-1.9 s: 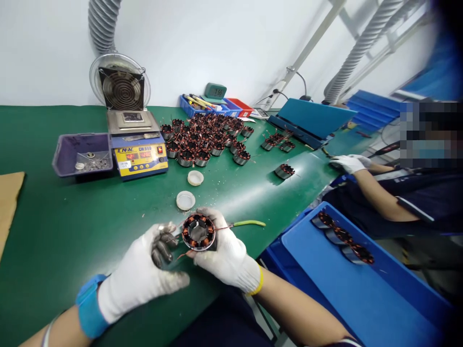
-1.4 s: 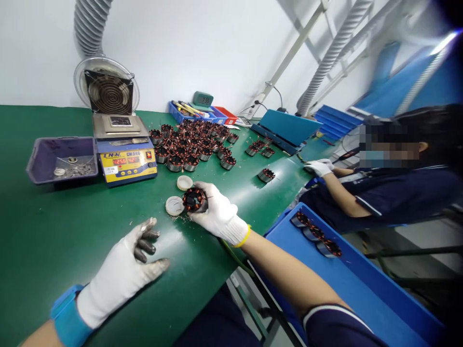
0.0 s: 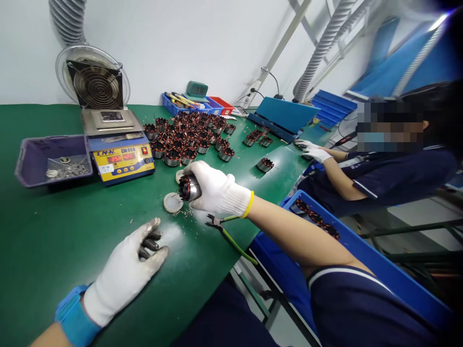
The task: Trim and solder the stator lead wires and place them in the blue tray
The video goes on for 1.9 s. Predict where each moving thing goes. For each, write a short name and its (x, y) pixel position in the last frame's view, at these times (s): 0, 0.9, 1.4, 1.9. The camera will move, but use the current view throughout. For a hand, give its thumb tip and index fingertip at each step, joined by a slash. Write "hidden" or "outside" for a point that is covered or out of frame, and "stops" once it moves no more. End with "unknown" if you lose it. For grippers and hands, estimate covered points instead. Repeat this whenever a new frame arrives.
copper-wound stator: (190, 187) (166, 141) (103, 86) (114, 80)
right hand: (190, 200)/(186, 175) (167, 153)/(163, 155) (107, 100)/(104, 100) (109, 89)/(122, 80)

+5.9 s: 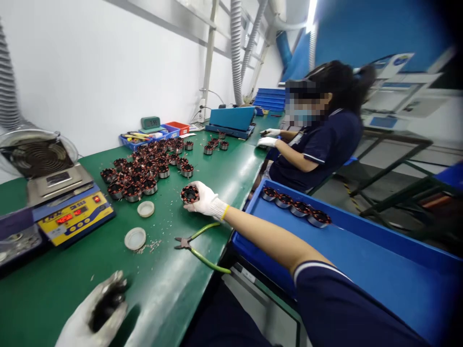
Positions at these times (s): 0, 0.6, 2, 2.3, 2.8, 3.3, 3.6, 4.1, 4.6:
copper-wound stator: (190, 195) (156, 331) (156, 341) (160, 329) (163, 270) (148, 232) (137, 227) (139, 230) (136, 219)
right hand: (184, 209)/(187, 188) outside/(141, 312) outside/(138, 331) outside/(143, 317) (168, 307)/(151, 257) (146, 247)/(142, 229) (133, 238)/(136, 228) (137, 240)/(140, 227) (137, 232)/(129, 208)

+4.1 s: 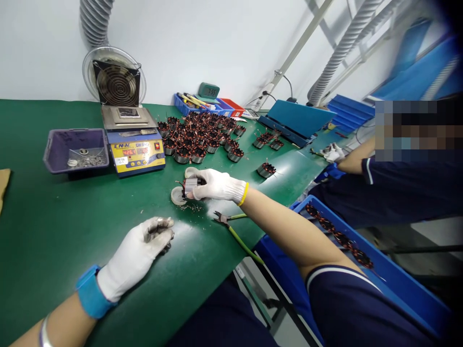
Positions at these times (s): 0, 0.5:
copper-wound stator: (192, 188) (194, 177)
right hand: (191, 197)/(191, 186) (193, 189)/(189, 164)

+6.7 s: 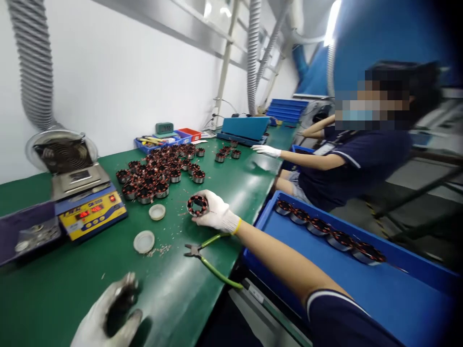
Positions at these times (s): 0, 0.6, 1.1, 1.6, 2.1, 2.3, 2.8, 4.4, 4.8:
copper-wound stator: (198, 205) (163, 294) (158, 309) (166, 257) (160, 230) (158, 229) (155, 233) (65, 154) (73, 153)
right hand: (193, 220)/(194, 197) (169, 326)/(153, 274) (167, 341)/(155, 286) (165, 286)/(158, 244) (162, 247)/(153, 219) (162, 245)/(150, 217) (158, 248)/(149, 221) (57, 154)/(65, 149) (63, 156)/(82, 157)

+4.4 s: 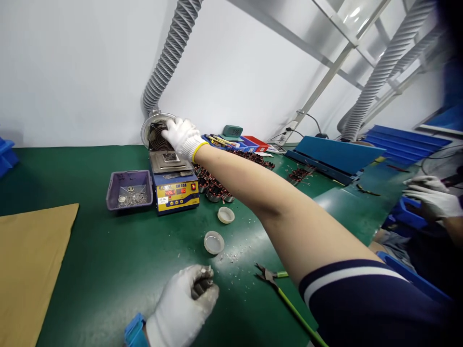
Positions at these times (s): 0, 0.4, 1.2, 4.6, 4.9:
copper-wound stator: (169, 133) (176, 133) hidden outside outside
copper-wound stator: hidden hidden hidden (241, 189) (252, 197)
left hand: (217, 288)/(216, 286) (216, 288)/(215, 285) (215, 283)/(209, 273) (228, 306)/(210, 278) (232, 311)/(212, 279)
right hand: (167, 131)/(169, 128) (170, 134)/(179, 139) unknown

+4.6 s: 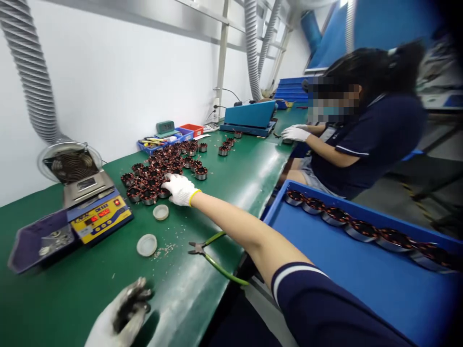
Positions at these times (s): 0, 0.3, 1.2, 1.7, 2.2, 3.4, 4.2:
copper-wound stator: (164, 188) (174, 190) (152, 247) (124, 318) (117, 319) (111, 306) (106, 306)
green-handled cutting pliers: (206, 251) (206, 251) (206, 240) (195, 241) stops
right hand: (171, 200)/(164, 188) (172, 200)/(176, 192) (191, 267)/(190, 250) (151, 313)/(154, 317) (147, 323)/(147, 313) (117, 336)/(123, 322) (123, 303)/(131, 298)

